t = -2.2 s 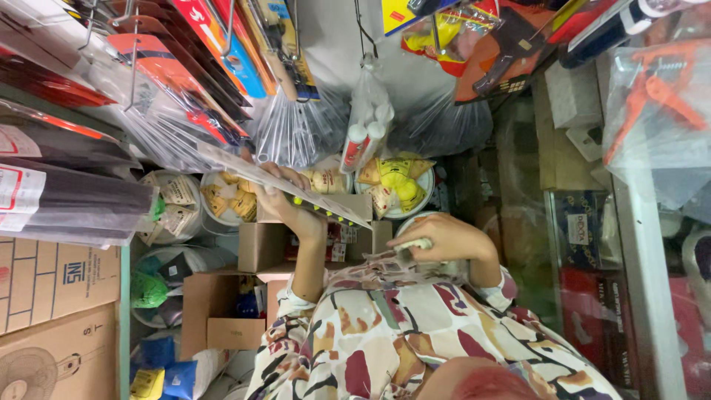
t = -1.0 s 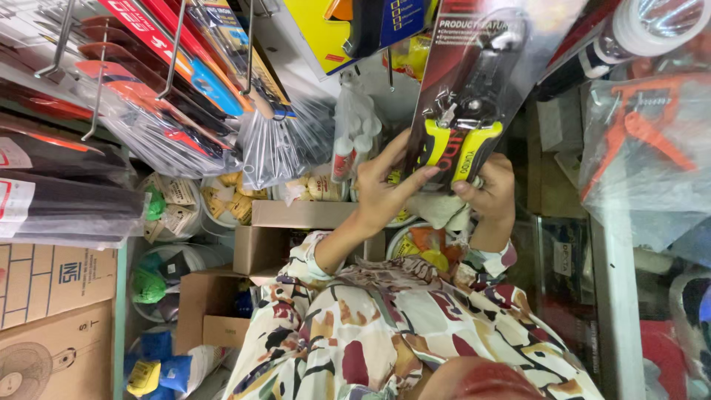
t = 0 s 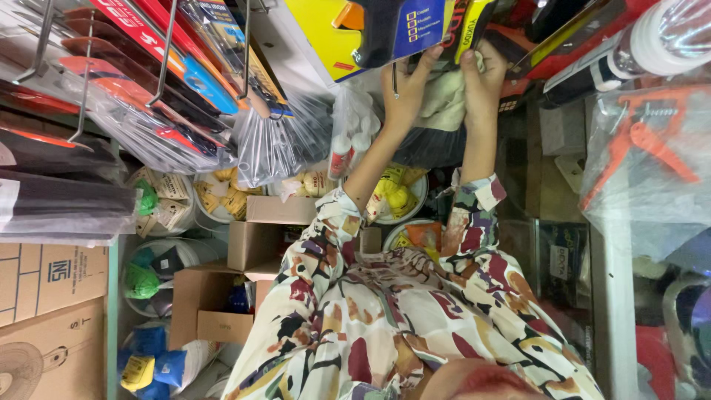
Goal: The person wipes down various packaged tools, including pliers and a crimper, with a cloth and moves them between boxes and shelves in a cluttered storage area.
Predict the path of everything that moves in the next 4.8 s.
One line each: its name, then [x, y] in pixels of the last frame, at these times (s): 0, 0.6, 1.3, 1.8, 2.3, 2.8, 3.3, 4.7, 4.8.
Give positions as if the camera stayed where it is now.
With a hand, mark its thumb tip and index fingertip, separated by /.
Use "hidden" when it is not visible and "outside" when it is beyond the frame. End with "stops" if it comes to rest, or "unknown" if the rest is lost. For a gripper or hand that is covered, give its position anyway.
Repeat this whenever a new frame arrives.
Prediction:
packaged yellow-handled pliers: hidden hidden hidden hidden [253, 283] [262, 279] [207, 327] outside outside
pale green wiping cloth: [443, 100] [423, 214] [283, 379] [291, 327] [318, 305] [327, 298] [301, 318] outside outside
left hand: [437, 50]/[434, 41] [335, 223]/[338, 213] [191, 361]/[200, 346] [213, 340]/[220, 332] [240, 312]/[245, 307] [235, 316]/[241, 311] [196, 333]/[204, 321] outside/[234, 392] outside/[225, 388]
right hand: [468, 50]/[457, 43] [430, 188]/[427, 182] [289, 345]/[287, 339] [282, 316]/[285, 308] [311, 296]/[313, 287] [310, 290]/[311, 290] [295, 315]/[295, 308] outside outside

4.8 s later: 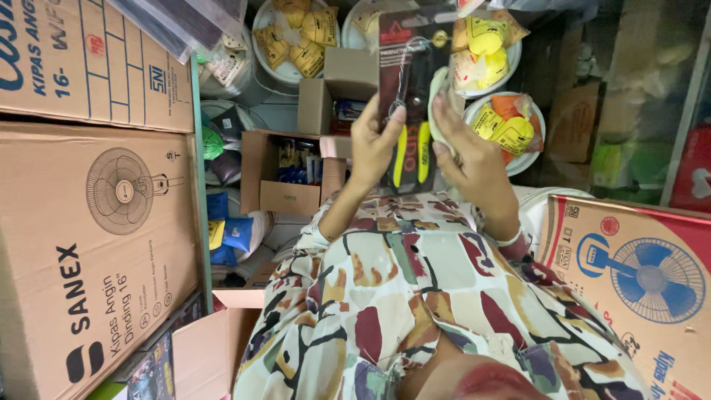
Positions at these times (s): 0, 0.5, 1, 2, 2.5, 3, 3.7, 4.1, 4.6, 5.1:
packaged yellow-handled pliers: [416, 102] [429, 96] [408, 77] [308, 78] [398, 72] outside outside outside outside outside
pale green wiping cloth: [442, 111] [453, 105] [407, 108] [426, 196] [436, 107] [581, 79] [534, 51] outside [514, 46] [463, 63]
left hand: [406, 114]/[404, 90] [405, 117]/[410, 95] [388, 121]/[395, 99] [271, 94]/[302, 78] [355, 99]/[377, 99] [410, 32]/[431, 16] outside outside outside outside
right hand: [437, 146]/[438, 102] [459, 77]/[475, 25] [401, 153]/[395, 121] [417, 181]/[401, 161] [441, 142]/[438, 95] [602, 63]/[593, 31] [526, 73]/[524, 62] outside [516, 10]/outside [460, 74]/[447, 48]

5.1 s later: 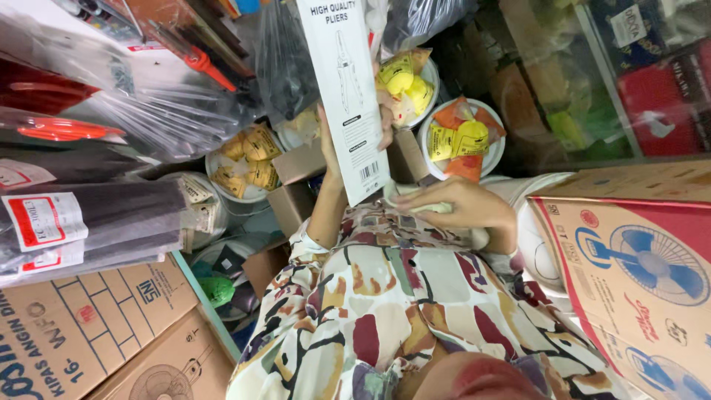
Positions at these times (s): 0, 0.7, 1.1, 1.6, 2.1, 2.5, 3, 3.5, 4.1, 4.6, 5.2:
packaged yellow-handled pliers: [347, 94] [367, 103] [429, 7] outside outside outside outside outside hidden hidden hidden
pale green wiping cloth: [420, 203] [409, 158] [488, 115] [525, 32] outside outside outside outside outside [467, 160] [397, 206]
left hand: [314, 105]/[380, 82] [358, 116]/[357, 96] [453, 63]/[402, 11] outside outside outside outside outside [413, 58]/[415, 37] [327, 206]/[323, 190] [314, 225]/[316, 220]
right hand: [423, 211]/[400, 199] [404, 164]/[385, 120] [500, 107]/[483, 87] [518, 16]/[520, 2] outside outside outside outside outside [454, 145]/[449, 137] [387, 204]/[383, 199]

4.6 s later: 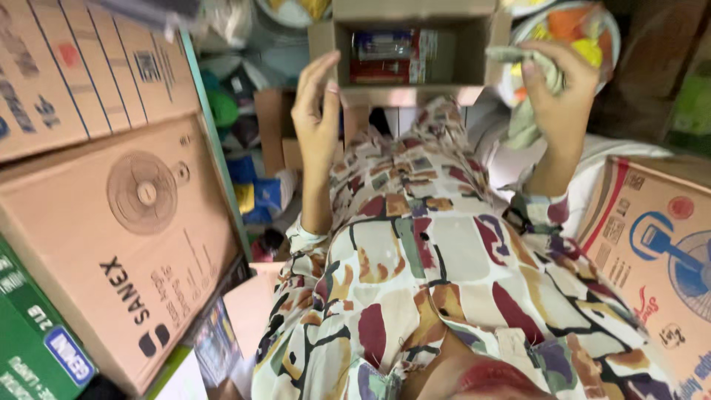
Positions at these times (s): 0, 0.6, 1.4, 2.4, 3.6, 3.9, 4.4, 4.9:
pale green wiping cloth: [531, 94] [412, 104] [409, 96] [412, 88] [514, 45] [457, 57] [469, 160] [445, 127]
brown cord in red and white TRM package: [380, 71] [380, 71] [367, 94] [362, 69] [433, 38] [426, 41] [369, 30] [423, 51]
left hand: [331, 83]/[333, 58] [310, 93]/[314, 87] [318, 97]/[321, 92] [306, 86]/[304, 78] [383, 81]/[396, 53] [386, 89]/[392, 61] [338, 66]/[338, 32] [395, 95]/[396, 70]
right hand: [529, 66]/[528, 51] [402, 97]/[400, 89] [383, 93]/[384, 92] [395, 86]/[393, 71] [578, 12]/outside [452, 91]/[471, 10] [454, 142]/[444, 123] [446, 4]/[453, 7]

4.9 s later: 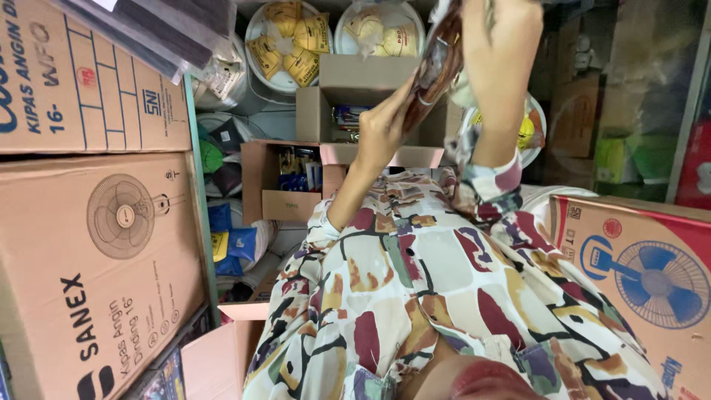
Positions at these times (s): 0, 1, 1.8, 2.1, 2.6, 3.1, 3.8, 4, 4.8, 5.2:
pale green wiping cloth: [464, 111] [396, 138] [409, 121] [450, 142] [384, 106] [452, 114] [382, 138] [390, 151] [421, 196] [532, 90]
brown cord in red and white TRM package: [435, 61] [377, 86] [352, 91] [340, 83] [348, 75] [337, 74] [337, 43] [325, 47] [312, 54] [459, 52]
left hand: [408, 100]/[412, 73] [347, 93]/[351, 79] [316, 91]/[321, 72] [305, 89]/[313, 73] [319, 82]/[328, 68] [310, 86]/[322, 76] [331, 101]/[335, 85] [317, 101]/[321, 87] [301, 91]/[305, 74] [409, 62]/[418, 70]
right hand: outside [395, 153]/[386, 146] [410, 135]/[405, 105] [448, 119]/[441, 102] [388, 142]/[369, 116] [464, 107]/[465, 74] [373, 154]/[372, 151] [403, 143]/[404, 121] [397, 168]/[388, 157] [561, 63]/[557, 43]

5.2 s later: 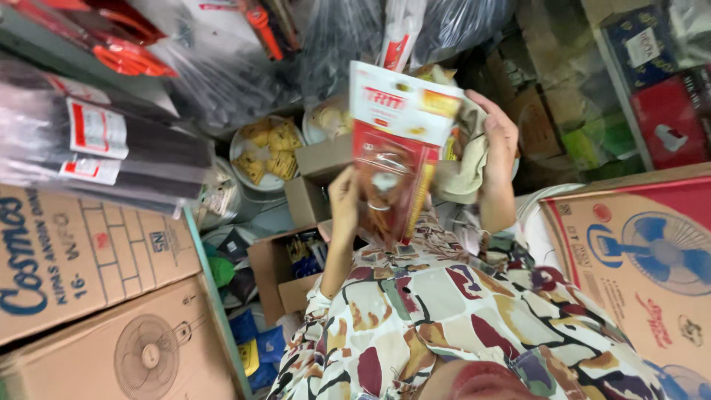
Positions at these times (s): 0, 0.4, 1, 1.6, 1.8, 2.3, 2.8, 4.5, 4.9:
pale green wiping cloth: [467, 156] [464, 145] [500, 23] [507, 34] [510, 25] outside outside hidden hidden
brown cord in red and white TRM package: [394, 150] [381, 74] [406, 16] outside outside outside outside outside outside
left hand: [359, 173]/[369, 175] [363, 107]/[369, 103] [383, 50]/[390, 49] outside/[455, 1] outside/[451, 2] outside outside outside outside
right hand: [478, 130]/[468, 115] [440, 120]/[429, 112] [480, 28]/outside outside/[495, 2] outside outside outside unknown

